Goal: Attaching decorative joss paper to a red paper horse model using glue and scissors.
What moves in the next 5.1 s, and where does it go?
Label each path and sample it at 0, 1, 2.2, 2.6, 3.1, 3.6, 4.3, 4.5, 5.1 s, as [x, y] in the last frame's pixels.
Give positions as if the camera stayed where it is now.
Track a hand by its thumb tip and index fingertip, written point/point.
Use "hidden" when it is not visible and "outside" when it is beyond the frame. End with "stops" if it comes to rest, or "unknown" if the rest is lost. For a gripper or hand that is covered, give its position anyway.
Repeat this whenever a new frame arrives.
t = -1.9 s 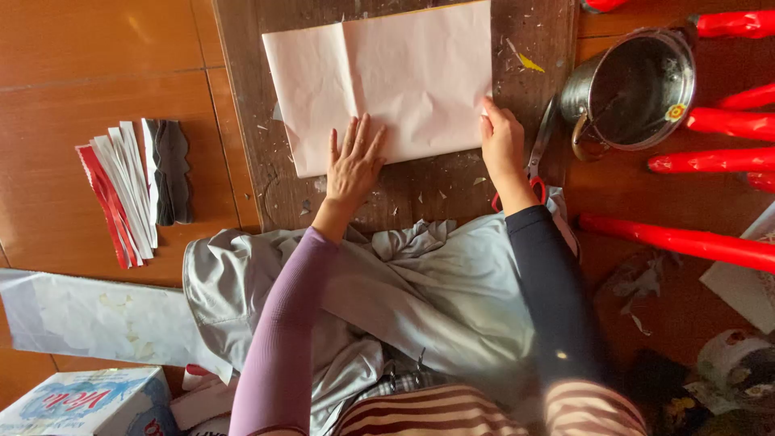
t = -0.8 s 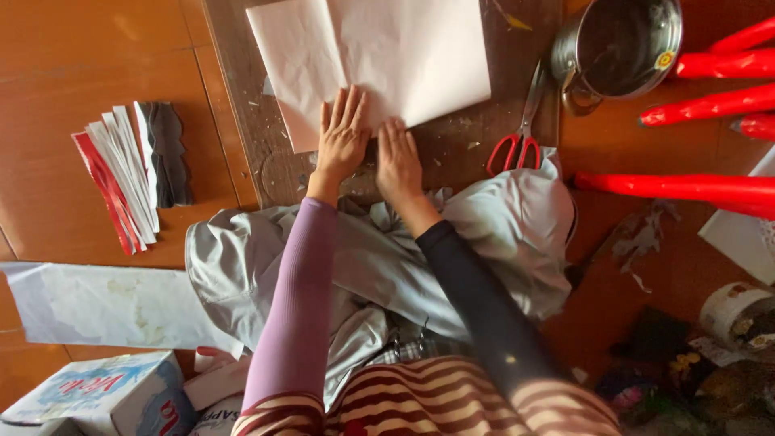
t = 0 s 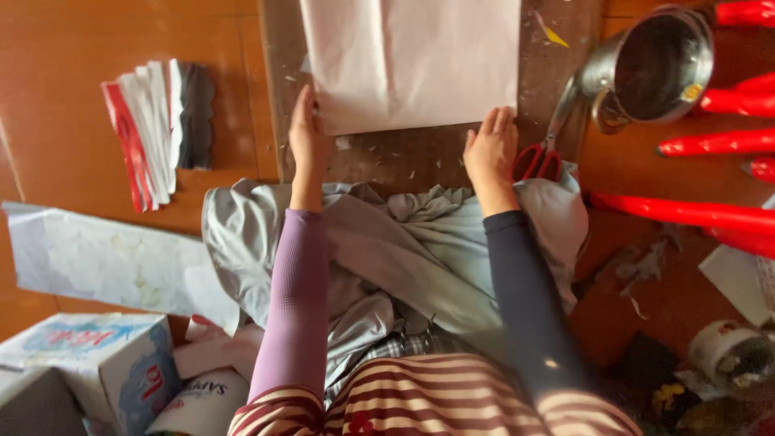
left hand: [320, 116]/[309, 90] [322, 120]/[324, 115] [329, 115]/[324, 108] [418, 105]/[422, 66] [343, 100]/[327, 67] [345, 107]/[321, 74] [342, 105]/[324, 69] [342, 103]/[325, 66] [335, 84]/[334, 92]
right hand: [469, 132]/[497, 106] [461, 120]/[499, 98] [461, 118]/[500, 96] [456, 120]/[494, 98] [455, 120]/[492, 96] [306, 67]/[309, 38] [417, 18]/outside [452, 66]/[477, 25] [461, 90]/[482, 38]

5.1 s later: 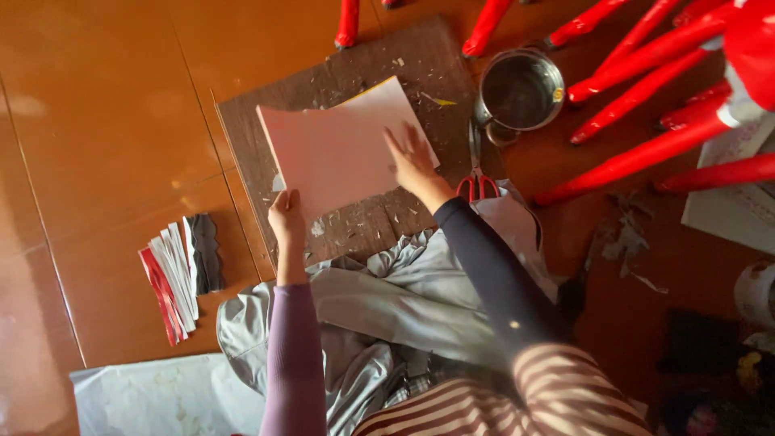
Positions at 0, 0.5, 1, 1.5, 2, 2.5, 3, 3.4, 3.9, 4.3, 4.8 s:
large folded stack of pale joss paper: [345, 148] [400, 169] [348, 215] [358, 187] [356, 199] [361, 182] [355, 184] [355, 185] [352, 184] [351, 185] [352, 194]
black-handled pinking shears: [579, 279] [579, 279] [579, 279] [582, 285] [584, 289] [383, 292] [340, 267] [336, 264] [330, 265] [327, 260] [313, 251]
left hand: [297, 191]/[299, 198] [313, 226]/[314, 205] [243, 284]/[244, 266] [299, 252]/[298, 252] [322, 254]/[313, 240] [326, 241]/[317, 233] [325, 244]/[312, 231] [325, 244]/[309, 228] [323, 247]/[308, 227] [317, 240]/[296, 224] [311, 240]/[283, 218]
right hand: [390, 164]/[385, 126] [381, 180]/[381, 171] [439, 204]/[438, 200] [551, 229]/[550, 221] [569, 297]/[582, 277] [408, 310]/[395, 297] [347, 280]/[350, 286] [340, 281]/[342, 272] [331, 280]/[339, 282] [326, 276]/[336, 277] [311, 264]/[323, 273]

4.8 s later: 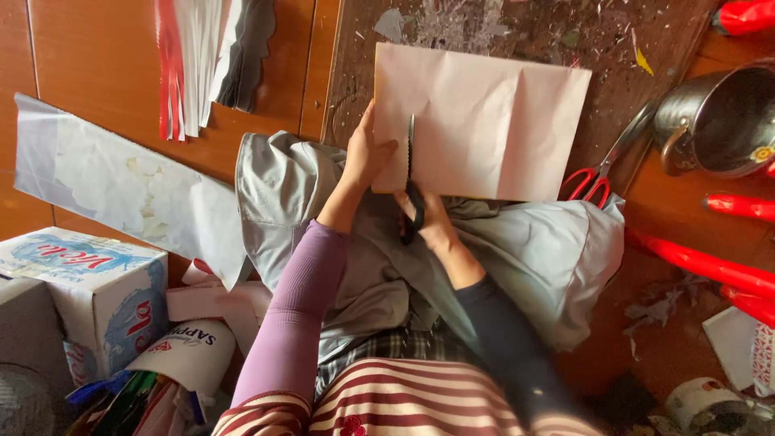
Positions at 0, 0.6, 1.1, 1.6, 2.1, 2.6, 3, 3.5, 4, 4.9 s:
large folded stack of pale joss paper: [477, 124] [477, 129] [472, 129] [475, 131] [469, 142] [448, 123] [480, 124] [565, 184] outside hidden
black-handled pinking shears: [411, 182] [412, 152] [411, 123] [414, 125] [514, 160] [532, 142] [565, 138] [610, 167] stops
narrow zigzag-edged joss paper strip stack: hidden hidden hidden hidden [355, 109] [337, 81] [337, 81] [337, 81] [337, 81] [410, 96]
left hand: [393, 145]/[376, 97] [394, 145]/[382, 98] [399, 138]/[384, 95] [396, 140]/[387, 97] [353, 125]/[322, 94] [396, 123]/[375, 115] [412, 124]/[409, 97] [442, 196]/[447, 157] [488, 172]/[498, 163] [417, 130]/[421, 115]
right hand: [396, 191]/[397, 201] [397, 157]/[402, 171] [391, 130]/[401, 139] [395, 126]/[404, 131] [490, 176]/[519, 154] [527, 160]/[540, 141] [545, 156]/[577, 133] [595, 200]/[592, 185] outside [647, 311]/[637, 296]

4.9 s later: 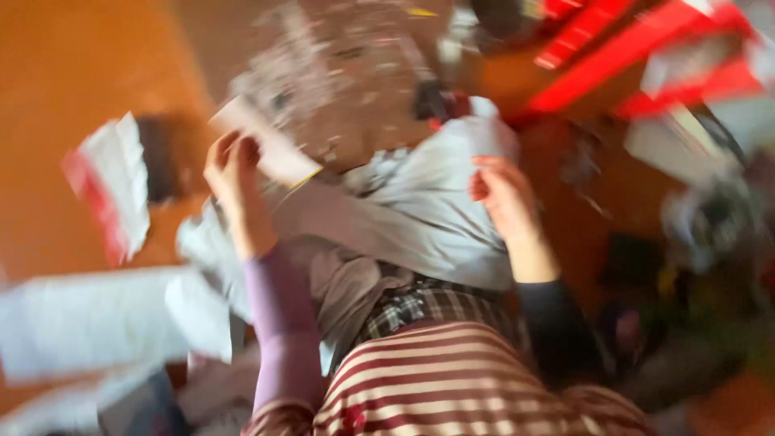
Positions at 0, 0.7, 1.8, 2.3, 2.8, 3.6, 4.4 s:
black-handled pinking shears: [425, 87] [425, 87] [425, 87] [425, 87] [419, 92] [325, 215] [323, 205]
narrow zigzag-edged joss paper strip stack: [266, 143] [270, 142] [360, 168] [340, 111] [268, 135] [232, 137] [261, 135]
left hand: [239, 140]/[239, 131] [256, 170]/[245, 177] [335, 181]/[341, 175] [338, 183]/[340, 183] [251, 164]/[260, 150] [195, 163]/[236, 147] [226, 156]/[266, 146]
right hand: [489, 169]/[477, 164] [278, 193]/[276, 184] [349, 164]/[342, 141] [372, 77]/[378, 74] [422, 112]/[425, 79] [352, 238]/[336, 209] [342, 238]/[327, 197]

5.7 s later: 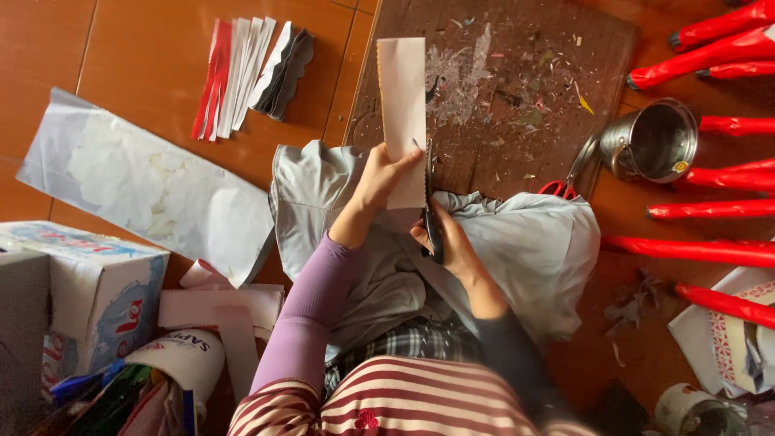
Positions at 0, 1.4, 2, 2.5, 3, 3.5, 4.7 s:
black-handled pinking shears: [431, 208] [442, 205] [436, 214] [441, 208] [456, 199] [449, 207] [480, 237]
narrow zigzag-edged joss paper strip stack: [403, 124] [414, 159] [407, 167] [418, 195] [424, 210] [421, 205] [423, 185]
left hand: [419, 152]/[418, 151] [426, 162]/[425, 167] [418, 142]/[418, 145] [432, 170]/[433, 173] [440, 183]/[441, 186] [433, 175]/[434, 167] [418, 173]/[434, 155]
right hand: [412, 233]/[422, 201] [410, 230]/[424, 194] [410, 236]/[419, 206] [412, 229]/[424, 206] [427, 213]/[436, 199] [424, 212]/[435, 200] [483, 279]/[453, 235]

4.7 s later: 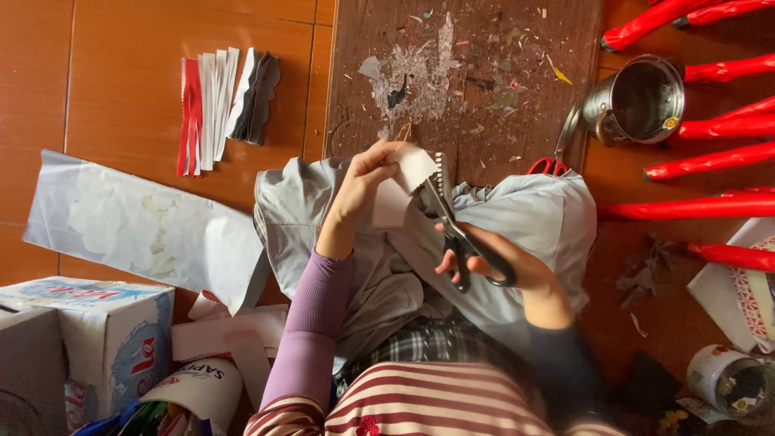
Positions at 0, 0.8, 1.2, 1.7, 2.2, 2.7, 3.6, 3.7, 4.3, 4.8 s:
black-handled pinking shears: [453, 228] [432, 228] [428, 226] [431, 230] [475, 141] [489, 139] stops
narrow zigzag-edged joss paper strip stack: [402, 182] [408, 188] [411, 185] [408, 189] [360, 206] [357, 203] [345, 193] [338, 192] [409, 193] [423, 161]
bunch of thin paper trimmings: hidden [403, 144] [403, 144] [403, 144] [403, 144] [413, 142] [754, 202] [767, 236] hidden hidden
left hand: [395, 170]/[408, 150] [397, 160]/[392, 179] [399, 161]/[396, 180] [397, 163]/[394, 181] [319, 132]/[332, 159] [329, 133]/[340, 159] [332, 130]/[329, 153] [322, 128]/[326, 153] [358, 114]/[372, 141] [408, 144]/[421, 135]
right hand: [468, 268]/[437, 227] [460, 264]/[417, 228] [450, 264]/[415, 230] [430, 264]/[421, 229] [474, 165]/[481, 134] [400, 156]/[394, 137] [552, 158]/[559, 149] [597, 191]/[605, 187] [450, 214]/[462, 189] [438, 157]/[434, 151]

